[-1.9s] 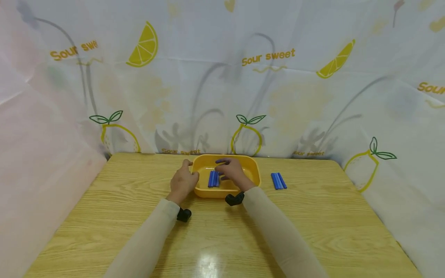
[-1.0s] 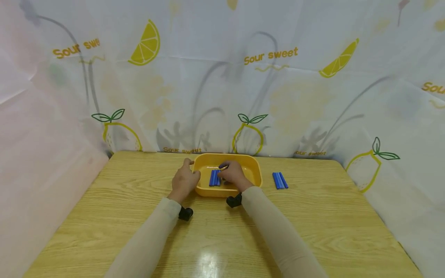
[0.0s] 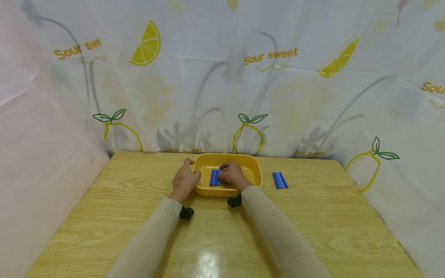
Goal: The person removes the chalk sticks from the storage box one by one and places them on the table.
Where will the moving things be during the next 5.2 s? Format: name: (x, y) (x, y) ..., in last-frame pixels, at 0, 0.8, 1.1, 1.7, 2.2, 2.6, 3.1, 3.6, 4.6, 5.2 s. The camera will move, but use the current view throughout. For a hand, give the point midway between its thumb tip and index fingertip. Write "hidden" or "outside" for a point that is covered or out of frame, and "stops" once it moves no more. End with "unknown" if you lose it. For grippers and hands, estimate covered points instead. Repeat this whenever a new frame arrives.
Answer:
blue chalk stick: (220, 178) (221, 178) (222, 178) (223, 177) (223, 173) (227, 170) (227, 171) (229, 170) (237, 164) (244, 162)
right hand: (214, 174) (215, 174) (216, 174) (216, 172) (216, 167) (220, 164) (220, 165) (222, 165) (232, 157) (240, 155)

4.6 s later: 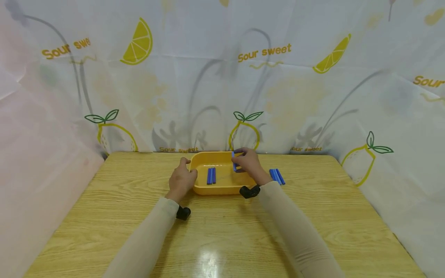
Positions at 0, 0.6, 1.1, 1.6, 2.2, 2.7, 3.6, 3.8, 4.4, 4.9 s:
blue chalk stick: (234, 162) (240, 160) (253, 160) (264, 162) (279, 166) (284, 171) (282, 176) stops
right hand: (229, 156) (236, 154) (250, 154) (261, 155) (275, 159) (280, 165) (279, 170) (278, 171) (278, 170) (270, 161)

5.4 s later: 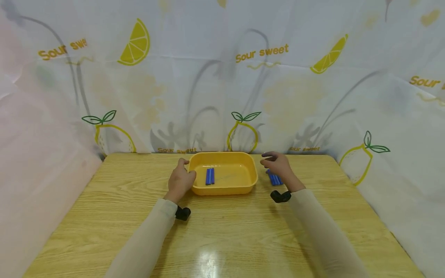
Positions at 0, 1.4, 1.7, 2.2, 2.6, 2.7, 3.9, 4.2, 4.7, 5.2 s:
right hand: (258, 159) (237, 155) (234, 156) (223, 159) (220, 160) (219, 161) (207, 161) (207, 165) (207, 170) (208, 172)

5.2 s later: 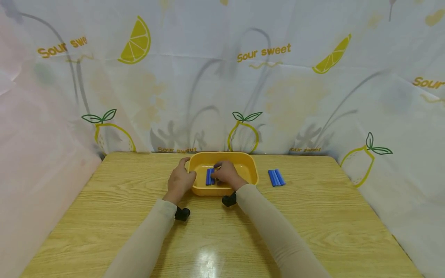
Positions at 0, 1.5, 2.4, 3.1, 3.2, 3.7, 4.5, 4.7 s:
blue chalk stick: (213, 177) (216, 176) (218, 171) (220, 169) (222, 168) (230, 165) (239, 160) (239, 160)
right hand: (208, 172) (210, 174) (211, 168) (212, 164) (214, 163) (223, 160) (231, 155) (232, 154)

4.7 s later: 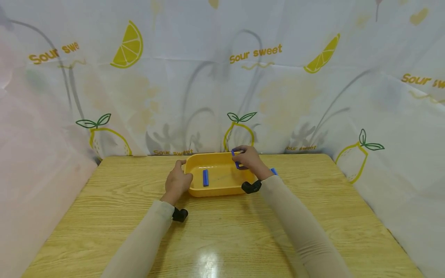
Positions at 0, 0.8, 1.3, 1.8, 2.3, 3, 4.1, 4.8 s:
blue chalk stick: (235, 160) (239, 159) (247, 157) (257, 158) (264, 161) (277, 168) (280, 175) (280, 175)
right hand: (228, 155) (232, 153) (240, 152) (251, 154) (259, 157) (272, 163) (276, 172) (276, 171)

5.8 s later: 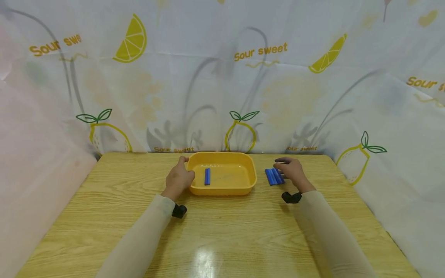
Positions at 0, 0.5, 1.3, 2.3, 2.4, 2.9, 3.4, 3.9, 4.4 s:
right hand: (271, 162) (268, 159) (247, 152) (218, 161) (216, 162) (206, 162) (204, 168) (204, 170) (204, 172)

